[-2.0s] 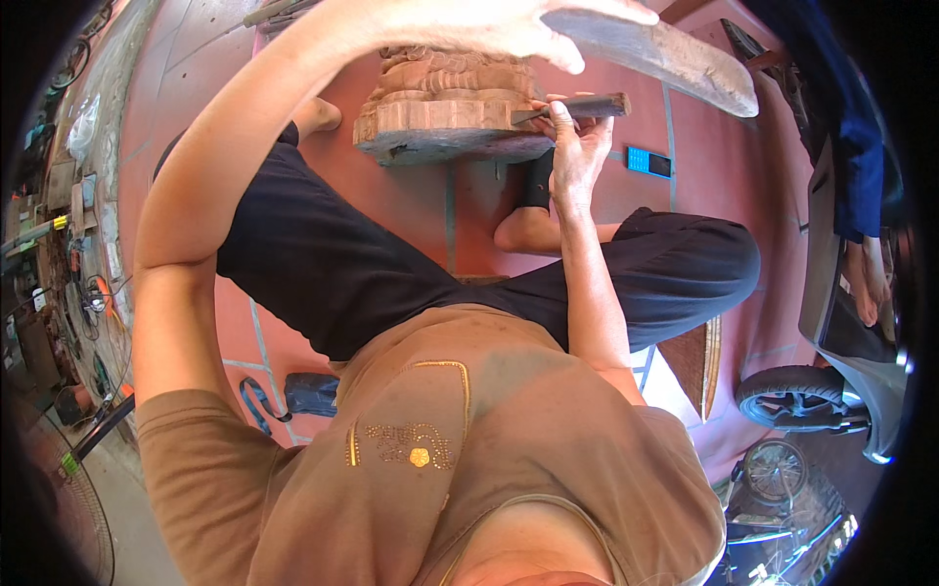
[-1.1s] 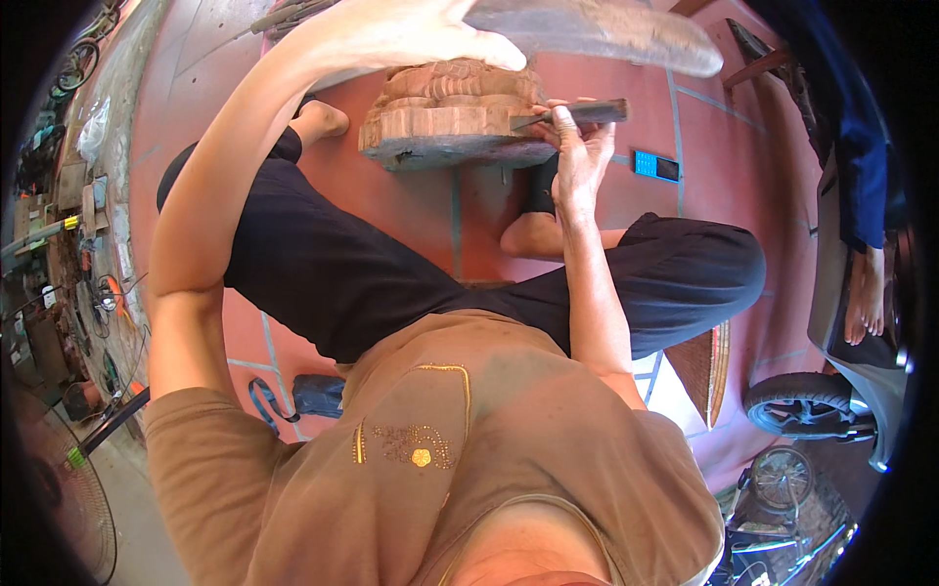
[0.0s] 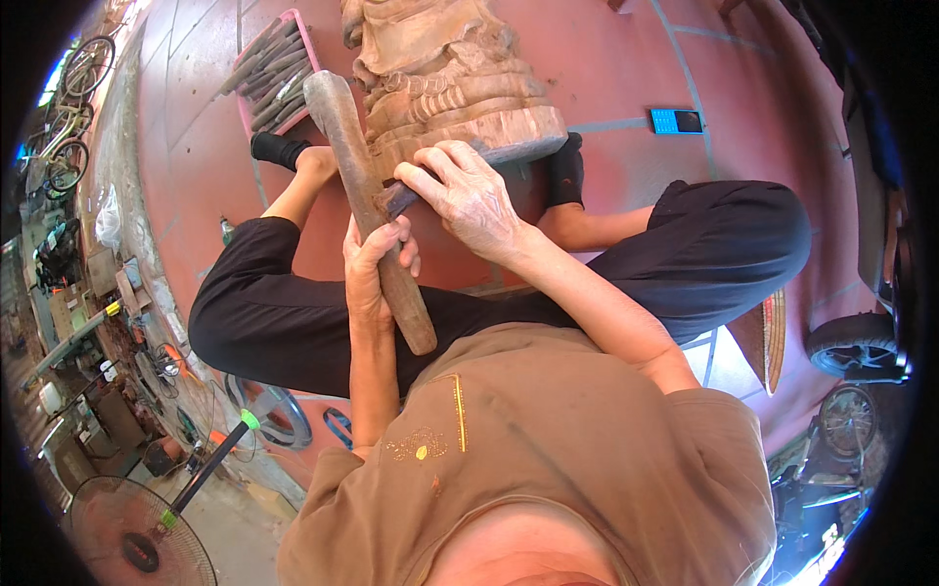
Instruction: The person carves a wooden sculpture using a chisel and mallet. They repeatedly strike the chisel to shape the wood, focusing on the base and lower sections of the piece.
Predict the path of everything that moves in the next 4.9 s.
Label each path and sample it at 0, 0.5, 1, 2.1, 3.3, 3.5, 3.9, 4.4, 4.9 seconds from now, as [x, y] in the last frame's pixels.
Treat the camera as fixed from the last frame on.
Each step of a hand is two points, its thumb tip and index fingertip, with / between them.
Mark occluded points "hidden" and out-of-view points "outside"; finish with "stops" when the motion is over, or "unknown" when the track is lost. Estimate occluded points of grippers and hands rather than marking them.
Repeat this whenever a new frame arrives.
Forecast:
long wooden mallet: [370, 209] [377, 212] [385, 216] [304, 240] [306, 235] [378, 209] [372, 214] [383, 222] [370, 225]
dark-handled chisel: [418, 185] [419, 172] [429, 166] [440, 149] stops
left hand: [394, 226]/[389, 201] [398, 221]/[394, 199] [408, 224]/[400, 199] [344, 252]/[317, 220] [373, 249]/[333, 220] [421, 248]/[387, 225] [414, 245]/[383, 219] [422, 261]/[395, 246] [409, 262]/[390, 241]
right hand: [433, 194]/[404, 170] [412, 185]/[394, 162] [421, 182]/[403, 155] [440, 161]/[411, 137] [432, 161]/[409, 131] [440, 157]/[413, 135] stops

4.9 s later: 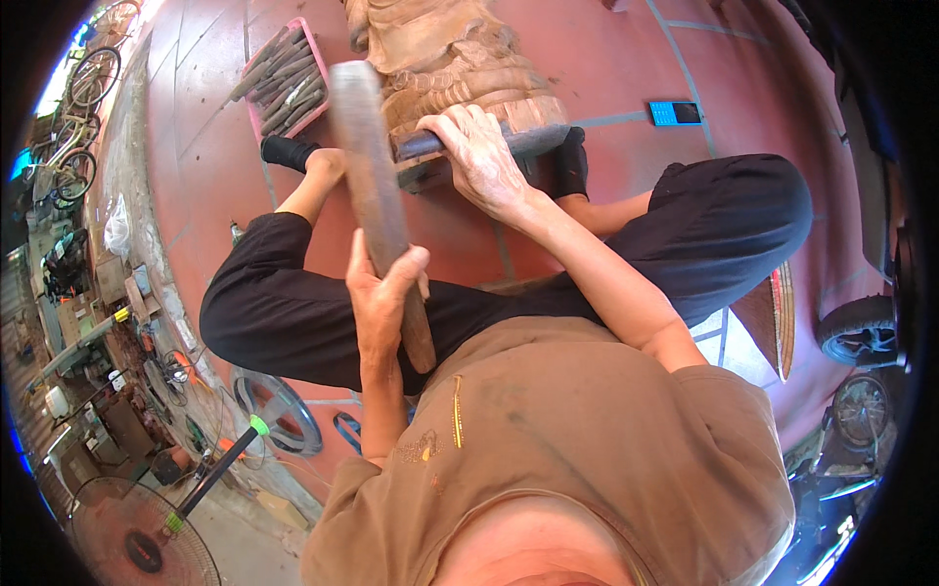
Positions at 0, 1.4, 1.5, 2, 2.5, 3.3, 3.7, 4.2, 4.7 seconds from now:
long wooden mallet: [381, 214] [358, 219] [362, 218] [367, 219] [322, 225] [345, 206] [354, 213] [355, 208] [390, 199]
dark-handled chisel: [448, 138] [455, 132] [449, 138] [443, 122] [440, 122] [451, 118] [445, 119] [445, 114] [446, 111]
left hand: [420, 248]/[401, 229] [393, 232]/[372, 206] [395, 232]/[374, 206] [399, 229]/[379, 206] [372, 230]/[347, 202] [381, 220]/[365, 194] [386, 227]/[370, 200] [390, 224]/[374, 195] [423, 223]/[403, 203]
right hand: [452, 153]/[423, 126] [449, 147]/[425, 118] [441, 152]/[415, 127] [442, 136]/[415, 108] [439, 132]/[417, 108] [456, 131]/[424, 107] [441, 132]/[416, 103] [442, 124]/[416, 99] [445, 122]/[419, 97]

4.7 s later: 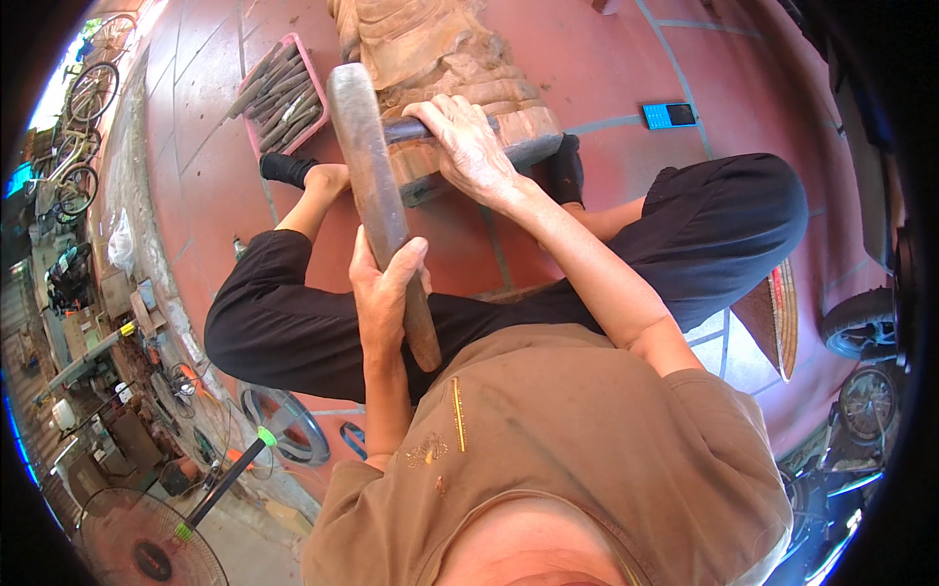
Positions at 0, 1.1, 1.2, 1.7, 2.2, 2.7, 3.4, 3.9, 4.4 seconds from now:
long wooden mallet: [383, 217] [357, 236] [361, 236] [372, 232] [356, 231] [374, 220] [333, 224] [342, 229] [356, 231]
dark-handled chisel: [436, 126] [421, 154] [420, 151] [434, 132] [432, 129] [434, 128] [437, 126] [433, 138] [539, 54]
left hand: [415, 240]/[396, 220] [385, 245]/[373, 222] [389, 245]/[376, 222] [401, 244]/[386, 221] [391, 246]/[373, 219] [412, 237]/[391, 218] [370, 228]/[357, 216] [366, 230]/[359, 209] [378, 231]/[371, 214]
right hand: [435, 137]/[408, 113] [418, 168]/[387, 149] [424, 164]/[388, 145] [430, 143]/[403, 120] [429, 142]/[400, 117] [429, 139]/[402, 115] [429, 137]/[404, 114] [431, 147]/[401, 127] [508, 62]/[520, 40]

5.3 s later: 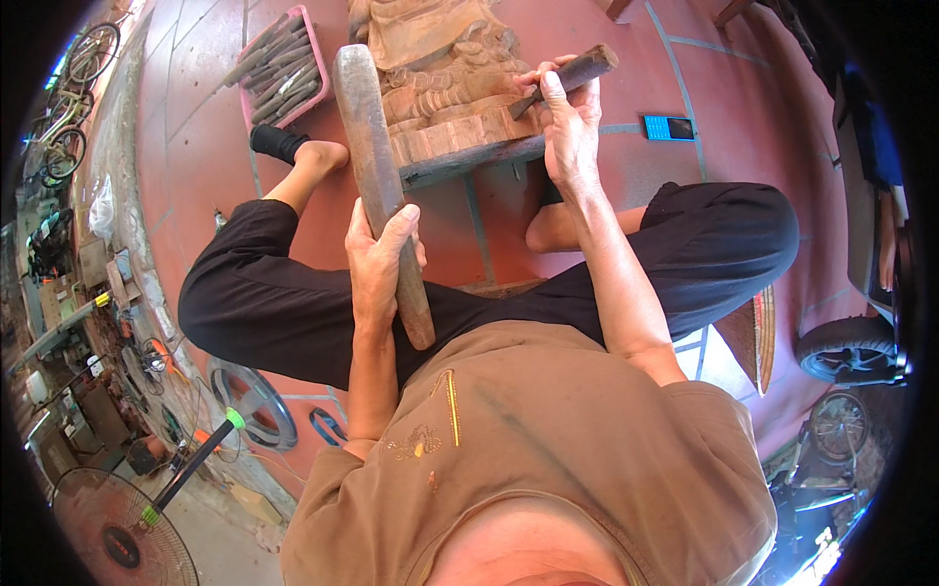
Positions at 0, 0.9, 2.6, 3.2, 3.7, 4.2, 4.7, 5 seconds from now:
long wooden mallet: [383, 198] [497, 20] [523, 3] outside [538, 47] [538, 58] outside outside
dark-handled chisel: [563, 81] [563, 82] [568, 87] [570, 94] [571, 102] [568, 103] [586, 99] [574, 104]
left hand: [408, 205]/[399, 189] [465, 76]/outside [507, 56]/outside [456, 19]/outside [524, 69]/outside [515, 81]/[566, 24] [481, 31]/outside [472, 33]/outside
right hand: [545, 71]/[556, 61] [548, 73]/[556, 63] [551, 78]/[559, 69] [558, 85]/[571, 74] [552, 92]/[568, 81] [555, 93]/[570, 80] [577, 88]/[590, 82] [560, 97]/[576, 86]

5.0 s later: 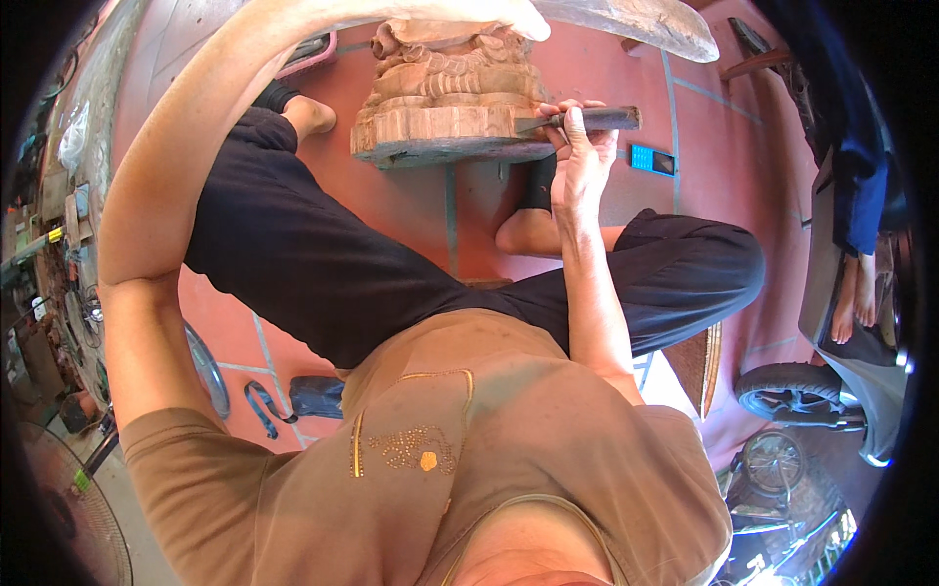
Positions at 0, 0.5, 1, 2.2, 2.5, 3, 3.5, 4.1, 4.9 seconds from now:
long wooden mallet: [565, 7] [590, 23] [630, 46] [541, 2] [352, 73] [383, 153] [405, 169] [403, 168] [393, 170]
dark-handled chisel: [580, 119] [576, 118] [577, 119] [595, 122] [593, 110] [532, 105] [542, 109] [517, 102] [427, 145]
left hand: [528, 27]/outside [573, 68]/outside [619, 105]/[685, 34] [541, 23]/outside [445, 11]/outside [391, 145]/[397, 143] [418, 167]/[418, 164] [413, 168]/[416, 166] [419, 186]/[405, 170]
right hand: [569, 108]/[585, 103] [561, 111]/[581, 103] [560, 109]/[579, 101] [588, 109]/[600, 107] [569, 99]/[585, 97] [511, 118]/[527, 99] [516, 128]/[542, 106] [492, 110]/[505, 87] [409, 194]/[405, 133]

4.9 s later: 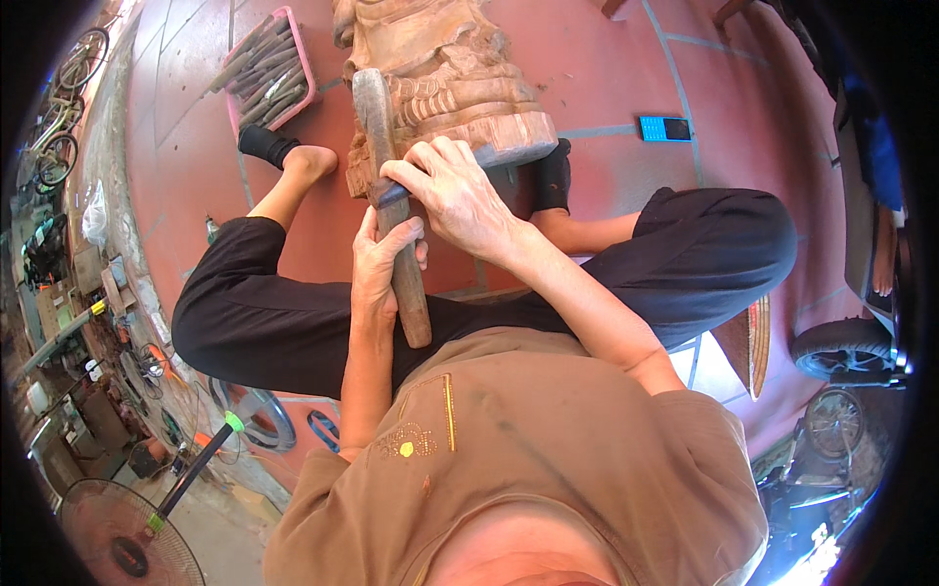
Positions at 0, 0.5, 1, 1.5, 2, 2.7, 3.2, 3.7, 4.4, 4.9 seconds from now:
long wooden mallet: [392, 208] [365, 213] [338, 223] [313, 232] [313, 239] [346, 237] [351, 239] [353, 236] [335, 232] [360, 228]
dark-handled chisel: [417, 179] [421, 167] [426, 160] [431, 159] [432, 158] [430, 162] [428, 157] [426, 148] [427, 138] [429, 134]
left hand: [419, 220]/[405, 204] [395, 223]/[382, 203] [379, 249]/[356, 224] [351, 255]/[333, 228] [356, 254]/[341, 226] [372, 247]/[364, 229] [377, 246]/[369, 229] [379, 244]/[370, 226] [360, 247]/[350, 222] [385, 249]/[373, 237]
right hand: [412, 228]/[390, 175] [412, 186]/[387, 157] [415, 177]/[392, 149] [412, 177]/[390, 148] [414, 175]/[394, 151] [420, 176]/[387, 152] [415, 172]/[387, 149] [406, 160]/[381, 136] [410, 155]/[382, 125] [408, 148]/[390, 126]

